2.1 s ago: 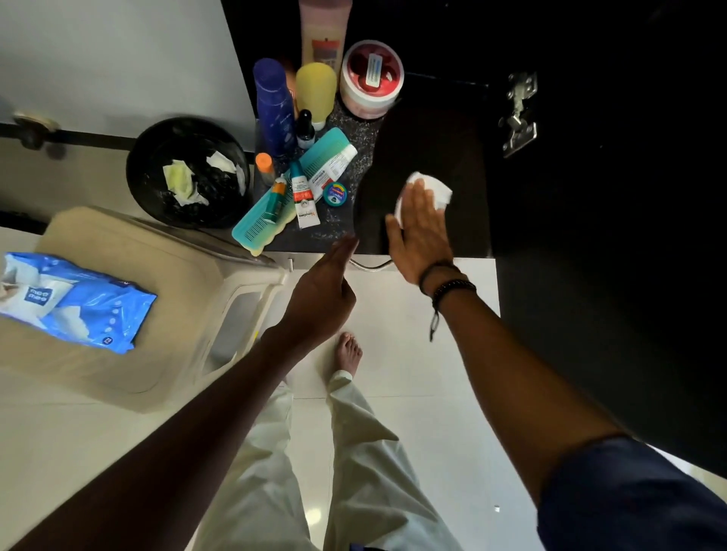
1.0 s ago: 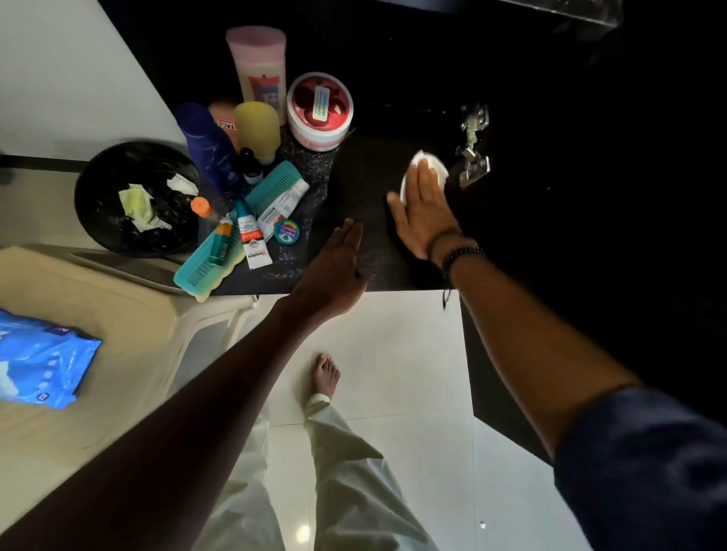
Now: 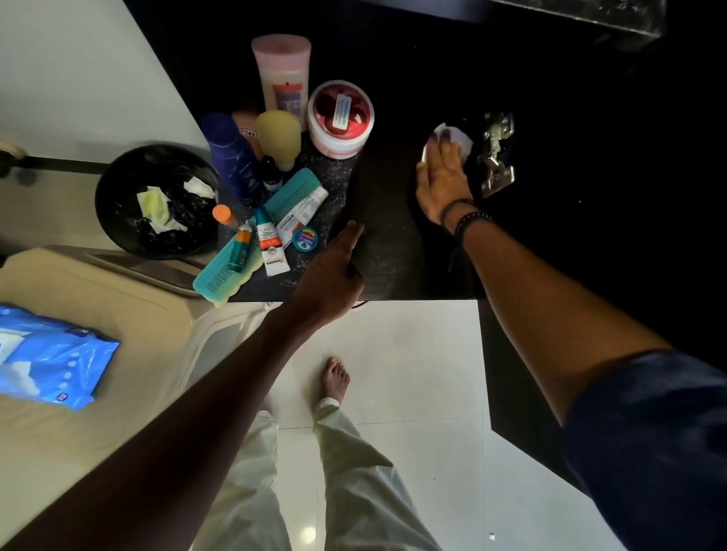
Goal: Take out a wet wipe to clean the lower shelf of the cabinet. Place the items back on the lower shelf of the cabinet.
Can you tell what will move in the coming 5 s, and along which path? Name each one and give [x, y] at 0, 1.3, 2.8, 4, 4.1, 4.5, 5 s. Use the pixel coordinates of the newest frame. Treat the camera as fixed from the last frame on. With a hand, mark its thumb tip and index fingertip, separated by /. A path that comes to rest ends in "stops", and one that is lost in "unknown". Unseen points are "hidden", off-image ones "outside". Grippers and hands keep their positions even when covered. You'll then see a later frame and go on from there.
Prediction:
white wet wipe: [450, 143] [437, 255] [370, 269] outside outside outside outside
left hand: [345, 267]/[357, 222] [321, 291]/[329, 251] [328, 294]/[333, 257] [290, 160]/[292, 100] [284, 173]/[283, 117] [275, 180]/[264, 133] [255, 182]/[228, 111]
right hand: [425, 164]/[438, 134] [414, 282]/[421, 250] [351, 312]/[357, 273] outside outside outside [287, 170]/[308, 121]

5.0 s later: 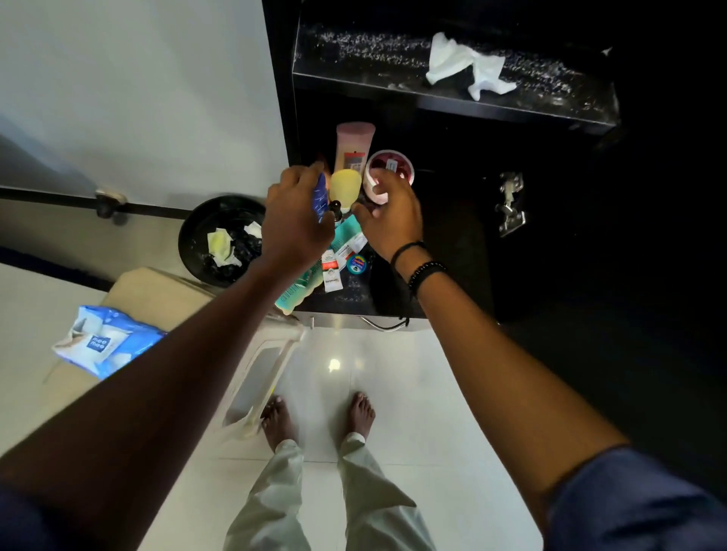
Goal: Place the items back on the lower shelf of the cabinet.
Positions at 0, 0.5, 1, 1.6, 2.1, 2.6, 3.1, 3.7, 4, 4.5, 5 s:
tall dark blue bottle: [320, 195] [314, 183] [402, 147] [479, 173] [492, 161] [482, 169] stops
yellow bottle with white cap: [344, 187] [344, 188] [448, 187] [491, 190] [486, 195] stops
pink lotion bottle: [353, 145] [353, 145] [353, 145] [353, 145] [353, 145] [353, 145] [365, 152] [451, 174] [496, 205] [509, 216] [498, 217]
round white jar with red lid: [390, 172] [390, 172] [390, 172] [390, 172] [390, 172] [390, 172] [384, 173] [457, 223] [484, 257] [486, 269] [490, 269]
left hand: [332, 215]/[319, 168] [323, 191]/[315, 174] [417, 160]/[408, 128] [480, 167]/[481, 152] [491, 163]/[487, 148] [415, 175]/[422, 140] [370, 153]/[365, 132] [457, 165]/[459, 152] [486, 201]/[504, 187] [509, 203]/[520, 181] [475, 208]/[489, 179]
right hand: [354, 208]/[370, 176] [342, 194]/[352, 170] [452, 181]/[462, 174] [513, 186]/[511, 194] [506, 187]/[508, 191] [423, 203]/[437, 185] [362, 196]/[398, 163] [426, 232]/[481, 212] [452, 263]/[510, 248] [453, 274]/[500, 260] [461, 266]/[504, 256]

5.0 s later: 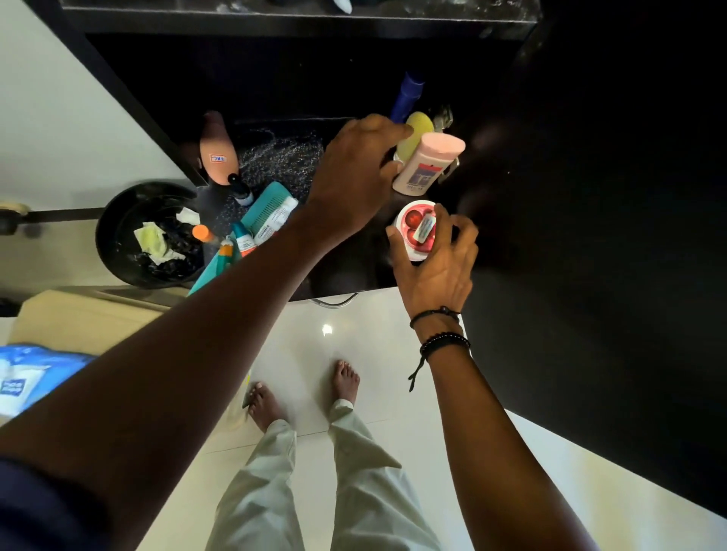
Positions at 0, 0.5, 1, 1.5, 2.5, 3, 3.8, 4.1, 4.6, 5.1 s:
small round blue-green balm tin: [281, 245] [281, 245] [283, 252] [374, 198] [383, 202] stops
white and orange tube with teal cap: [246, 261] [246, 261] [246, 261] [275, 261] [350, 242] [375, 246] hidden hidden [380, 254] [380, 254]
red and white toothpaste tube: [276, 219] [276, 219] [276, 219] [276, 219] [297, 213] [299, 214] [368, 241] [359, 252] [362, 244] [362, 244]
slim tube with orange cap: [204, 235] [204, 235] [204, 235] [204, 235] [204, 235] [204, 235] [204, 235] [204, 235] [204, 235] [187, 232]
left hand: [394, 159]/[404, 119] [214, 200]/[211, 171] [234, 265]/[219, 239] [275, 258]/[249, 236] [328, 253]/[327, 242] [289, 231]/[276, 216] [317, 262]/[314, 247] [285, 265]/[283, 256] [232, 249]/[197, 227] [198, 230]/[205, 232]
right hand: [393, 229]/[440, 208] [258, 255]/[283, 220] [273, 262]/[273, 234] [367, 201]/[371, 182] [351, 239]/[354, 234] [378, 249]/[385, 240] [366, 228]/[372, 225] [359, 227]/[369, 215] [237, 255]/[255, 237] [204, 250]/[240, 220]

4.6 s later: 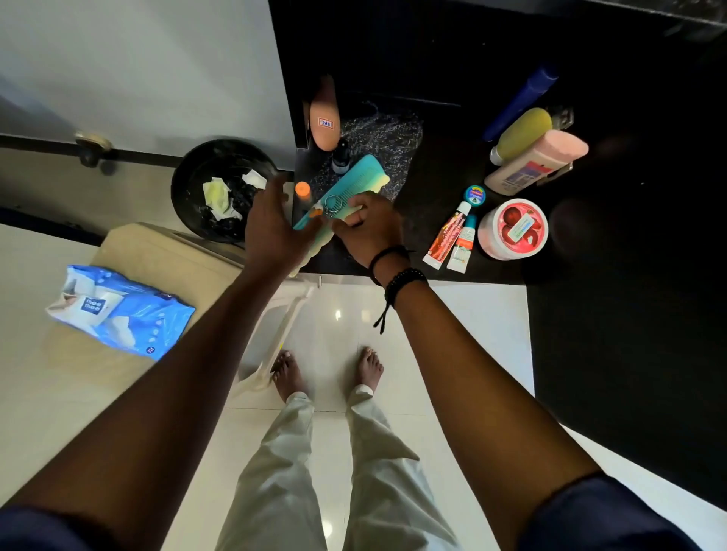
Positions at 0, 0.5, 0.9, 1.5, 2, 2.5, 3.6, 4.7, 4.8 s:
small green and orange bottle: [314, 214] [316, 208] [375, 187] [485, 155] [487, 163] stops
slim tube with orange cap: [303, 194] [291, 188] [323, 170] [467, 138] [490, 139] [485, 135] stops
teal and yellow combs: [333, 211] [333, 211] [333, 211] [333, 211] [333, 211] [333, 211] [384, 213] [448, 209] [448, 207]
left hand: [325, 213]/[296, 186] [302, 188]/[305, 192] [337, 168]/[326, 177] [466, 145]/[466, 140] [487, 144]/[484, 140] [445, 171]/[454, 145] [366, 206]/[363, 220] [406, 210]/[414, 205] [381, 193]/[390, 188]
right hand: [329, 220]/[346, 206] [301, 209]/[336, 187] [357, 192]/[369, 177] [481, 184]/[490, 164] [488, 178]/[494, 165] [477, 184]/[487, 168] [376, 219]/[375, 220] [447, 194]/[456, 178] [422, 189]/[432, 172]

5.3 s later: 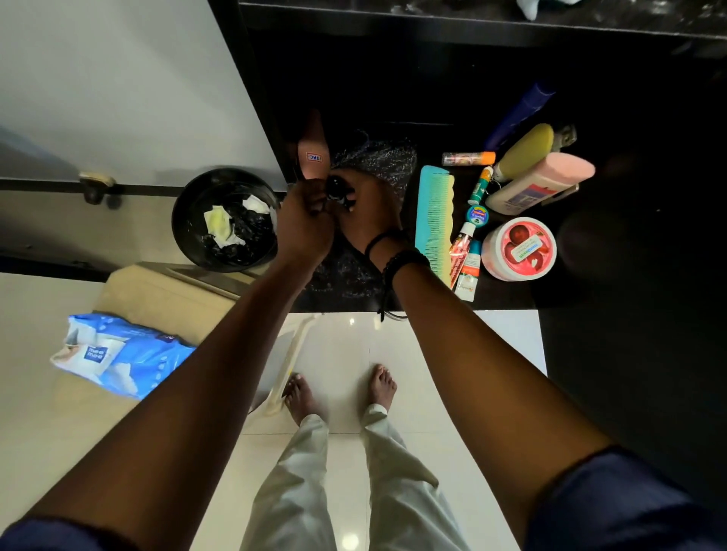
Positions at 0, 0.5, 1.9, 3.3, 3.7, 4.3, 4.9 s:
teal and yellow combs: [434, 229] [434, 229] [437, 242] [444, 239] [437, 240] [463, 235] [447, 232]
small dark dropper bottle: [337, 190] [459, 128] stops
peach tapered bottle: [314, 151] [314, 135] [466, 193] [478, 179] [470, 177] [502, 178] [502, 178]
left hand: [322, 215]/[329, 194] [336, 180]/[316, 106] [440, 244]/[424, 196] [438, 253]/[430, 207] [431, 258]/[421, 210] [454, 256]/[453, 210] [441, 258]/[433, 207]
right hand: [328, 198]/[327, 177] [454, 120]/[470, 125] [454, 189]/[473, 178] [496, 178]/[502, 149] [478, 183]/[489, 154] [466, 205]/[494, 167] [492, 232]/[503, 200]

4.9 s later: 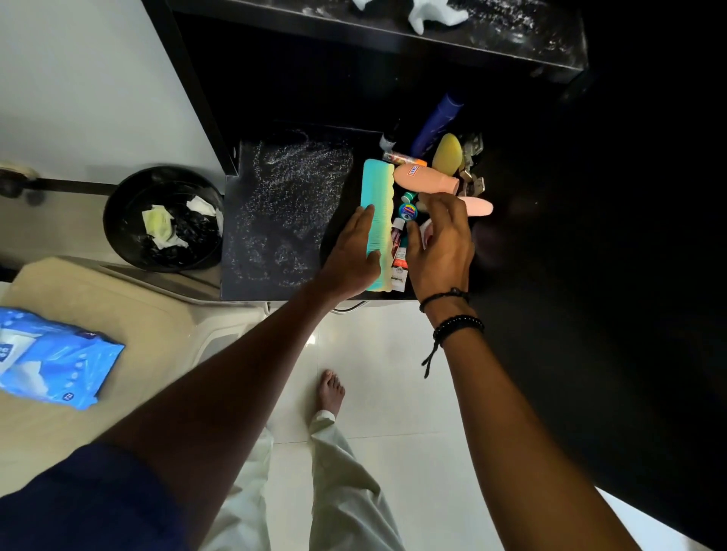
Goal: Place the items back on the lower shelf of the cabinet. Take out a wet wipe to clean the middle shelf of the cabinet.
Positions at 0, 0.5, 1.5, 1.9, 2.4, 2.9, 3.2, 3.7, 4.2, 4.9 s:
white wet wipe: [427, 13] [427, 13] [333, 31] [307, 222] [286, 206] [304, 167] [323, 148] [303, 144] [297, 185] [321, 223]
left hand: [373, 250]/[366, 203] [371, 249]/[361, 205] [333, 212]/[314, 164] [274, 247]/[261, 204] [249, 246]/[256, 219] [236, 236]/[241, 213] [232, 236]/[235, 212] [230, 231]/[235, 215] [215, 227]/[228, 217] [205, 259]/[227, 274]
right hand: [413, 223]/[422, 195] [399, 219]/[410, 190] [363, 60]/[364, 49] [325, 224]/[314, 205] [274, 221]/[283, 189] [282, 179]/[304, 145] [289, 161]/[324, 134] [272, 162]/[285, 133] [270, 222]/[285, 181] [275, 250]/[310, 212]

